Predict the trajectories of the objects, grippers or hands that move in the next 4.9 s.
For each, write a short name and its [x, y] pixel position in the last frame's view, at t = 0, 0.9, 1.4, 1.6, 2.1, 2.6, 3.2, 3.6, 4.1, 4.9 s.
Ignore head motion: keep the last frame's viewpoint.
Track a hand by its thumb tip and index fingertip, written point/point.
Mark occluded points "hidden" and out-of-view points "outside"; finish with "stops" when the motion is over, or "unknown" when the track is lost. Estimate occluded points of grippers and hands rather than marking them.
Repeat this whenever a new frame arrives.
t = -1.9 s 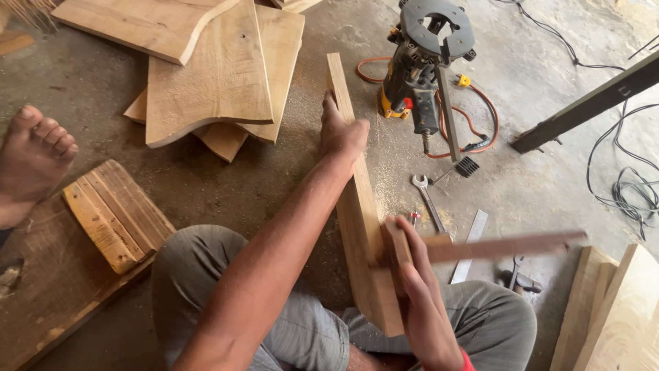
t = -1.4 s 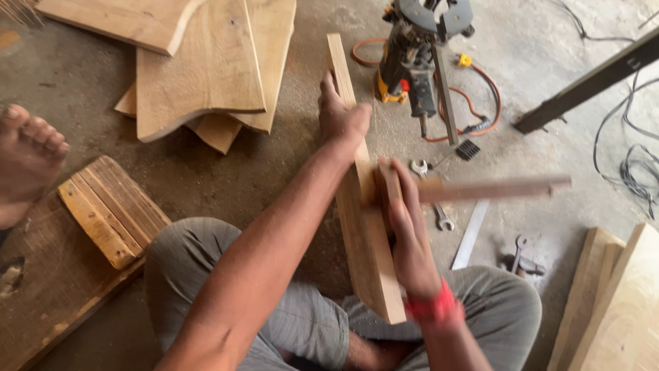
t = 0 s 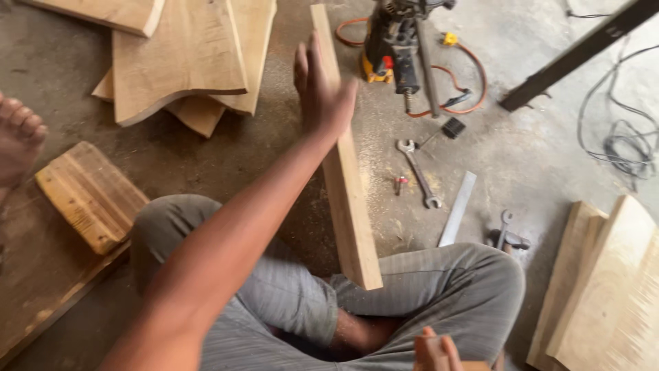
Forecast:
shaped wooden board: [342, 165] [323, 115] [350, 177] [363, 211] [368, 239] [373, 241] [391, 278] [380, 257] [373, 253] [368, 262]
wooden marking gauge: [448, 358] [502, 290] [525, 256] [526, 333] [567, 283] [533, 251] [644, 197] outside [606, 346] [559, 337]
left hand: [353, 77]/[310, 26] outside outside/[326, 19] [335, 14]/[347, 60] [372, 75]/[374, 70] [392, 66]/[379, 91] [445, 140]/[419, 149] [433, 120]/[397, 148] [398, 82]/[379, 122] [388, 122]/[381, 117]
right hand: [443, 336]/[434, 308] [452, 306]/[481, 247] [495, 333]/[456, 205] outside/[462, 267] [477, 360]/[485, 202] [449, 290]/[464, 202] [533, 244]/[551, 124] outside/[641, 255] outside/[523, 247] outside/[478, 256]

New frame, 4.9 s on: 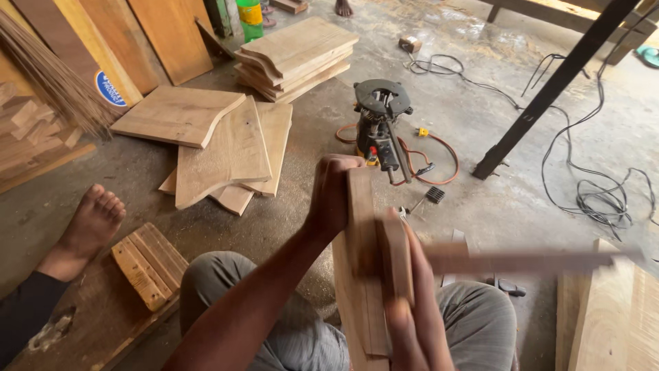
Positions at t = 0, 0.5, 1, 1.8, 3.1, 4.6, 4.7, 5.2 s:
shaped wooden board: [360, 273] [363, 272] [354, 225] [348, 218] [351, 210] [355, 219] stops
wooden marking gauge: [448, 261] [461, 176] [444, 259] [441, 291] [455, 340] [468, 284] [461, 259] [473, 308]
left hand: [362, 177]/[357, 173] [368, 172]/[362, 169] [347, 99]/[353, 123] [337, 94]/[347, 120] [343, 97]/[345, 114] [347, 113]/[344, 119] stops
right hand: [401, 295]/[408, 231] [411, 204]/[421, 142] [404, 285]/[406, 229] [403, 311]/[406, 252] [438, 337]/[415, 297] [408, 310]/[430, 261] [395, 288]/[417, 239] [407, 316]/[429, 269]

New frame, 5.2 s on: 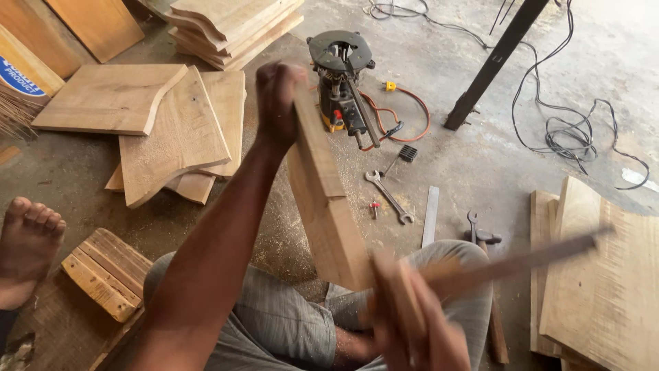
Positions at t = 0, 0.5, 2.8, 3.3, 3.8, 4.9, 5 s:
shaped wooden board: [321, 194] [340, 230] hidden hidden [532, 187] stops
wooden marking gauge: [448, 283] [531, 356] hidden hidden hidden [400, 258] [395, 257]
shaped wooden board: [108, 98] [108, 98] [113, 92] [105, 81] [279, 95] [301, 182] [296, 186]
left hand: [298, 78]/[297, 80] [290, 77]/[297, 97] [133, 119]/[122, 130] [106, 108]/[91, 113] [183, 172]/[174, 155] [279, 124]/[280, 133] [266, 128]/[264, 122]
right hand: [381, 301]/[400, 248] [502, 353]/[503, 307] unknown

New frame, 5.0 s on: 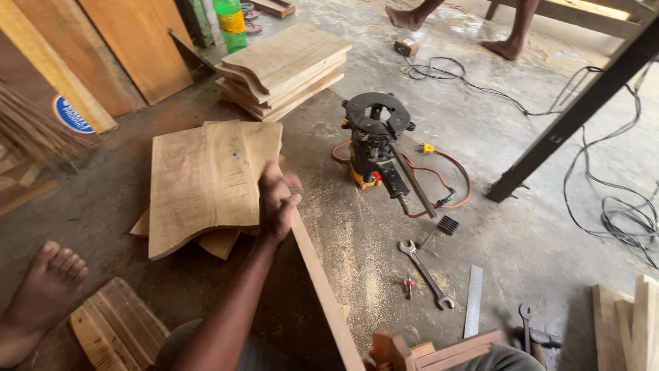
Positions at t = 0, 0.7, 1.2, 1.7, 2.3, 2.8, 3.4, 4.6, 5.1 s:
wooden marking gauge: [424, 358] [406, 312] [399, 300] [394, 326] [372, 284] [314, 162] [322, 173] [412, 334] [427, 349]
shaped wooden board: [317, 276] [316, 266] [327, 271] [317, 279] [314, 269] [312, 261] [311, 253] [318, 284] [317, 277]
left hand: [290, 193]/[289, 185] [264, 159]/[290, 178] [269, 158]/[296, 164] [258, 164]/[283, 180] [256, 166]/[285, 184] [257, 171]/[288, 172] [258, 169]/[292, 173] [313, 223]/[314, 235] [313, 222]/[311, 234]
right hand: [372, 341]/[386, 311] [360, 350]/[370, 299] [365, 324]/[368, 281] [346, 348]/[347, 297] [330, 301]/[332, 262] [273, 178]/[276, 157] [283, 188]/[285, 166] [378, 364]/[369, 314] outside/[387, 335]

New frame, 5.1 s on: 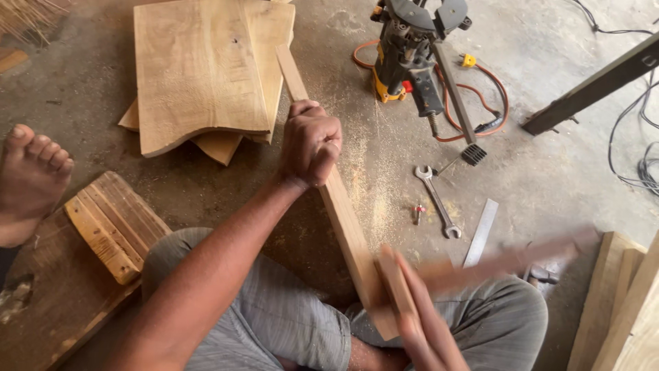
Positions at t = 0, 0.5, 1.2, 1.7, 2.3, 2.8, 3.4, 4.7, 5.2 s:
wooden marking gauge: [443, 279] [456, 292] [465, 349] [501, 327] [559, 356] [505, 261] [523, 182] [509, 227] [526, 198]
shaped wooden board: [334, 196] [338, 192] [345, 193] [349, 181] [370, 263] [364, 234] [351, 214] [363, 231] [363, 245]
left hand: [336, 136]/[329, 149] [339, 132]/[332, 146] [351, 131]/[339, 143] [381, 248]/[366, 216] [352, 109]/[356, 124] [384, 49]/[374, 70] [372, 42]/[362, 50] [376, 64]/[365, 72] [387, 78]/[369, 92]
right hand: [408, 307]/[401, 260] [409, 319]/[405, 263] outside/[426, 320] outside/[462, 304] outside/[525, 307] [397, 294]/[447, 203] [439, 216]/[452, 87] [451, 279]/[439, 180] [466, 262]/[444, 161]

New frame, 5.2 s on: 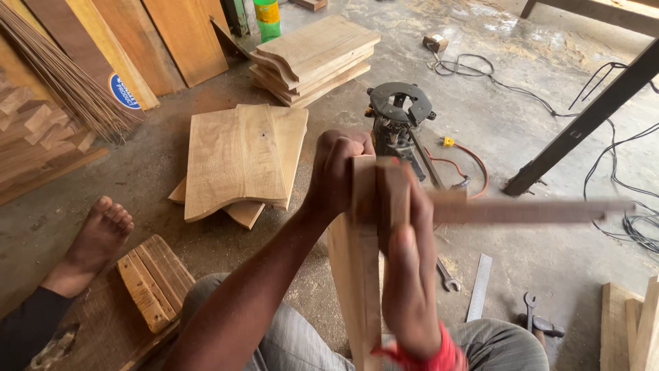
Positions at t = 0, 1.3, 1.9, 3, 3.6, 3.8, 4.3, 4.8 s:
wooden marking gauge: [448, 209] [470, 256] [464, 210] [450, 252] [449, 177] [467, 238] [428, 234] [432, 187]
shaped wooden board: [356, 268] [362, 278] [358, 282] [352, 281] [348, 279] [349, 273] [344, 235] [351, 224]
left hand: [364, 148]/[352, 157] [393, 180]/[377, 180] [380, 173]/[367, 184] [367, 170]/[357, 173] [354, 156]/[359, 170] [353, 154]/[348, 170] [344, 120]/[338, 121] [344, 109]/[343, 106]
right hand: [411, 249]/[401, 195] [429, 263]/[419, 206] [416, 231]/[412, 172] [403, 259]/[399, 204] [401, 202]/[400, 147] [423, 254]/[413, 195] [381, 258]/[383, 205] [392, 211]/[384, 169]

